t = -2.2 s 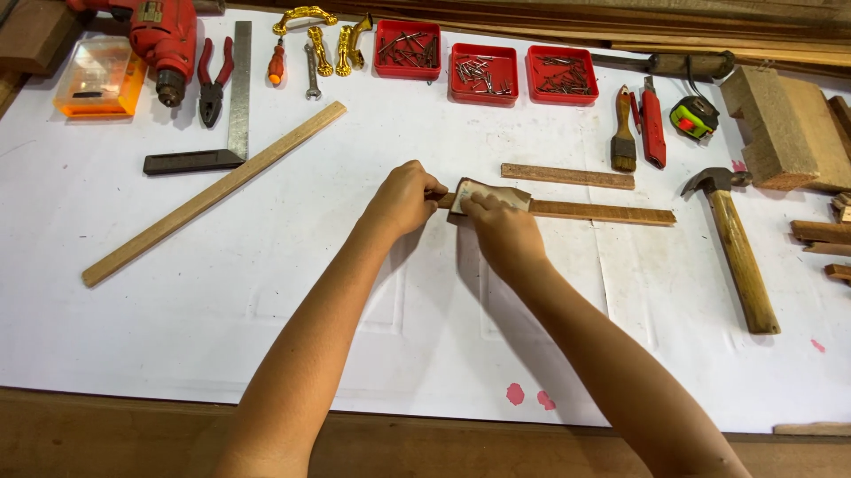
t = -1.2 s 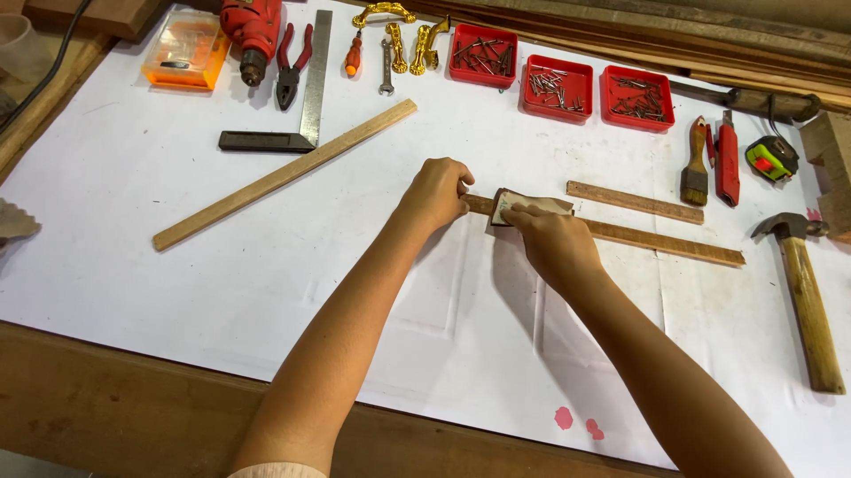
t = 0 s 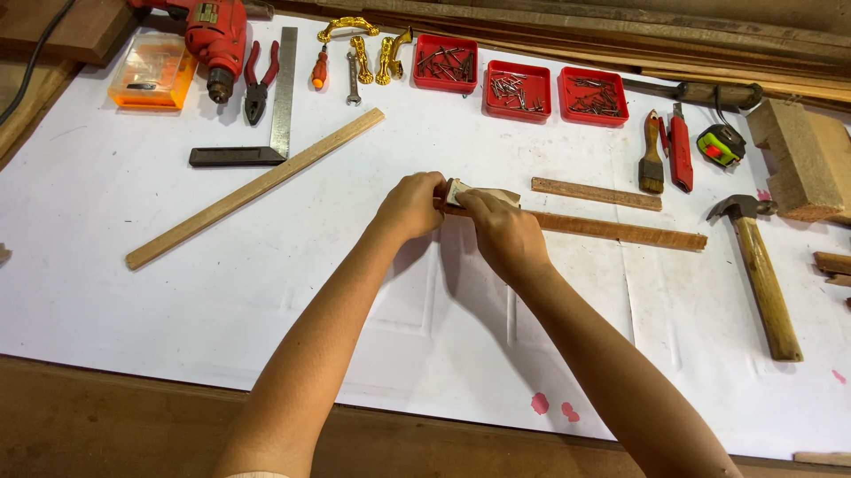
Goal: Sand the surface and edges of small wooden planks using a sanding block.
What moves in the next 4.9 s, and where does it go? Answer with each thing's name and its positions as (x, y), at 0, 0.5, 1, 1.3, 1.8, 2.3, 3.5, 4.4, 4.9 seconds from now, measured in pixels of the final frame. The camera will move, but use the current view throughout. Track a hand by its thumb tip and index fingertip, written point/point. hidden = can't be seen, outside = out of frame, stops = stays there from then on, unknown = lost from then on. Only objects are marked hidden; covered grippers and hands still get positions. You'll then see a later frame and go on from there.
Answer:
sandpaper-wrapped sanding block: (481, 198) (513, 209) (489, 207) (530, 213) (573, 222) (598, 225) (593, 227) (697, 242) (710, 244)
long wooden plank: (568, 224) (567, 225) (568, 226) (577, 227) (594, 232) (568, 228) (563, 225) (557, 226) (555, 227)
left hand: (437, 213)/(443, 199) (442, 215)/(434, 193) (442, 216)/(437, 201) (450, 218)/(465, 211) (489, 220)/(489, 216) (536, 224)/(549, 216) (529, 221)/(542, 216) (613, 239)/(607, 232) (632, 240)/(628, 234)
right hand: (480, 209)/(462, 193) (506, 228)/(487, 208) (482, 226)/(465, 204) (525, 232)/(507, 209) (569, 242)/(550, 220) (583, 241)/(572, 219) (586, 245)/(568, 225) (675, 255)/(665, 233) (689, 258)/(682, 238)

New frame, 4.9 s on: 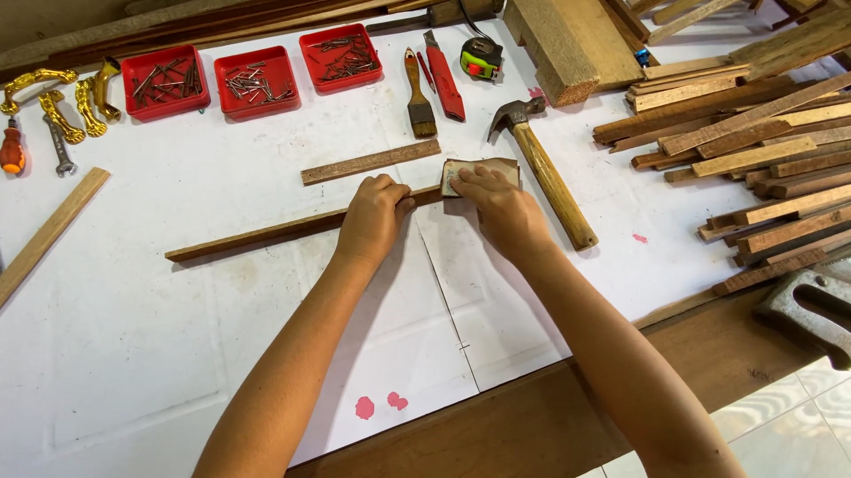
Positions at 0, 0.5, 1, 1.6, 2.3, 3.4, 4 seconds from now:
sandpaper-wrapped sanding block: (480, 178) (484, 178) (476, 175) (458, 184) (480, 173) (441, 187) (375, 203)
left hand: (414, 202)/(409, 196) (409, 204)/(407, 183) (407, 210)/(402, 193) (408, 207)/(398, 200) (411, 206)/(396, 205) (376, 217)/(363, 211) (336, 220)/(335, 216)
right hand: (470, 198)/(454, 182) (475, 201)/(457, 179) (474, 194)/(451, 173) (454, 202)/(434, 185) (466, 192)/(453, 174) (430, 206)/(415, 191) (372, 225)/(349, 208)

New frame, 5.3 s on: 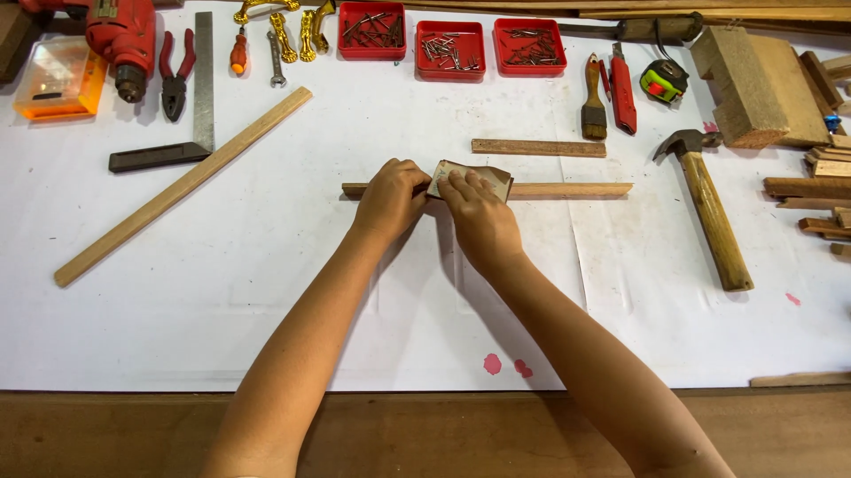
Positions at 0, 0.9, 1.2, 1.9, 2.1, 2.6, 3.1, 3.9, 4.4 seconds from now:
sandpaper-wrapped sanding block: (469, 182) (469, 182) (456, 179) (437, 178) (398, 178) (391, 177) (471, 175) (527, 175) (569, 175)
long wooden plank: (487, 191) (489, 193) (481, 190) (484, 188) (482, 187) (479, 186) (487, 185) (486, 186) (457, 191)
left hand: (429, 194)/(429, 186) (391, 199)/(385, 192) (367, 197)/(361, 191) (349, 191)/(342, 166) (342, 187)/(334, 161) (343, 180)/(330, 165) (359, 190)/(357, 184) (416, 181)/(415, 185) (463, 192)/(459, 190)
right hand: (460, 199)/(445, 180) (455, 199)/(438, 182) (441, 196)/(421, 178) (422, 192)/(398, 177) (376, 196)/(358, 176) (368, 197)/(349, 176) (456, 189)/(432, 173) (517, 194)/(501, 174) (556, 190)/(549, 171)

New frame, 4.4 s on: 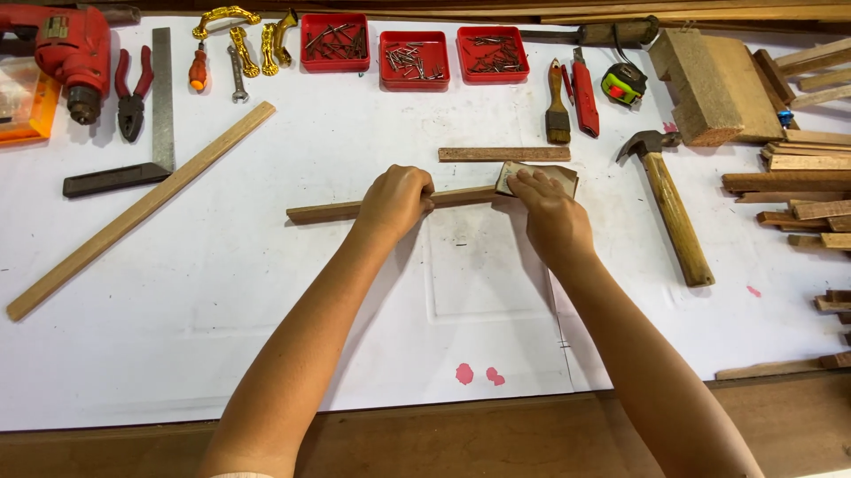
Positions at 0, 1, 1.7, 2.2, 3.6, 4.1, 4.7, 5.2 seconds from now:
sandpaper-wrapped sanding block: (537, 181) (617, 205) (609, 222) (621, 220) stops
long wooden plank: (425, 200) (436, 203) (436, 203) (415, 202) (249, 183) (227, 182) (204, 188) (207, 200)
left hand: (430, 203)/(426, 200) (623, 174)/(624, 164) (609, 188)/(613, 179) (518, 188)/(514, 171) (238, 191)/(232, 169) (212, 181)/(207, 167) (254, 181)/(234, 159) (389, 193)/(381, 177)
right hand: (521, 197)/(513, 179) (659, 197)/(674, 152) (631, 196)/(636, 189) (540, 194)/(537, 175) (278, 159)/(259, 148) (255, 154)/(231, 140) (278, 166)/(257, 146) (404, 198)/(394, 177)

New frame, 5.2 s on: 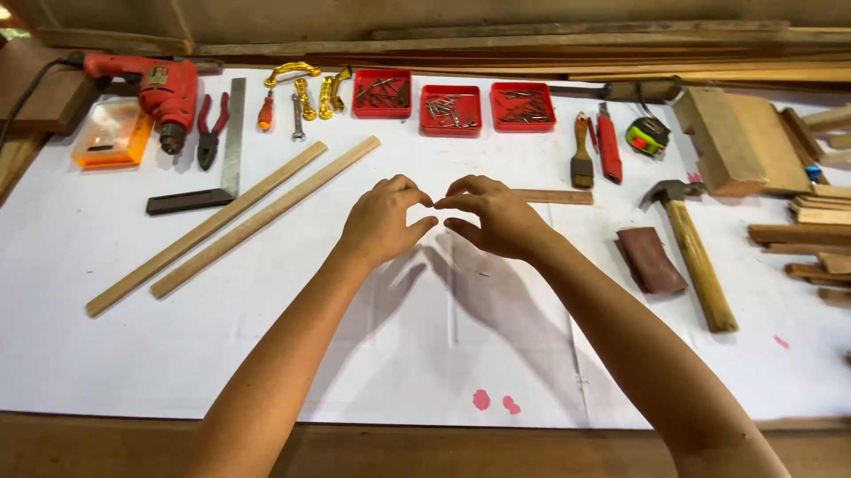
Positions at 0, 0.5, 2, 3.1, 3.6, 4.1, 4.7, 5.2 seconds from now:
sandpaper-wrapped sanding block: (650, 260) (650, 260) (650, 260) (633, 262) (626, 231) (581, 256) (582, 245) (581, 247)
short wooden plank: (535, 197) (535, 197) (554, 246) (527, 252) stops
left hand: (434, 223)/(427, 208) (541, 227)/(538, 215) (548, 251)/(542, 246) (630, 265)/(652, 247) (645, 238)/(649, 226) (552, 259)/(549, 241) (551, 262)/(542, 251) (546, 258)/(552, 245)
right hand: (448, 227)/(439, 208) (566, 225)/(560, 206) (578, 253)/(573, 243) (641, 279)/(660, 240) (646, 244)/(652, 224) (604, 254)/(594, 234) (588, 263)/(587, 245) (579, 261)/(582, 252)

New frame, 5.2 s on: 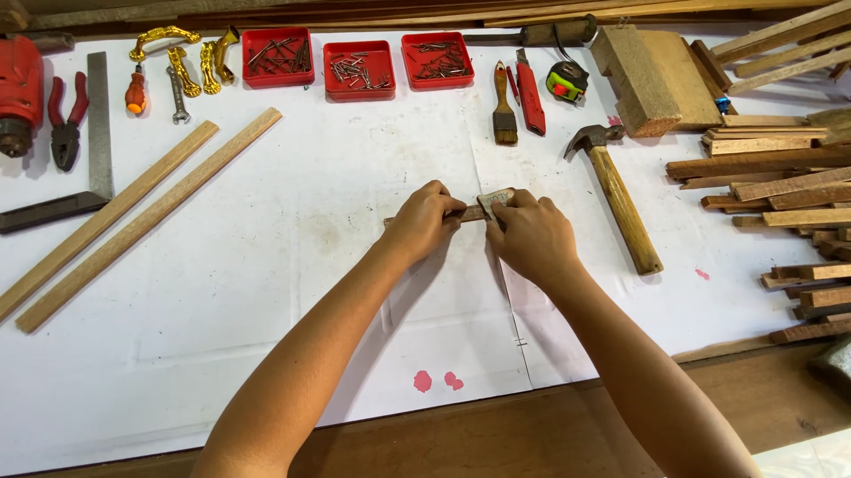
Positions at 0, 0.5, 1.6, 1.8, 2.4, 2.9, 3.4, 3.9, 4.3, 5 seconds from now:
sandpaper-wrapped sanding block: (500, 206) (479, 213) (432, 217) (437, 217) (397, 222) (397, 222) (427, 221) (463, 216) (478, 199) (470, 206)
short wooden plank: (449, 216) (446, 217) (452, 215) (454, 215) (452, 214) (456, 215) (468, 226) (446, 218) stops
left hand: (460, 224)/(465, 210) (453, 225)/(455, 214) (393, 231)/(395, 215) (388, 234)/(387, 222) (381, 235)/(381, 223) (379, 228)/(376, 226) (409, 245)/(406, 218) (439, 227)/(447, 194) (440, 233)/(427, 225) (435, 227)/(432, 220)
right hand: (491, 224)/(495, 213) (473, 234)/(477, 220) (429, 241)/(436, 226) (430, 235)/(449, 230) (391, 238)/(402, 232) (394, 238)/(400, 235) (425, 240)/(422, 222) (460, 236)/(458, 212) (472, 218)/(470, 194) (464, 227)/(463, 209)

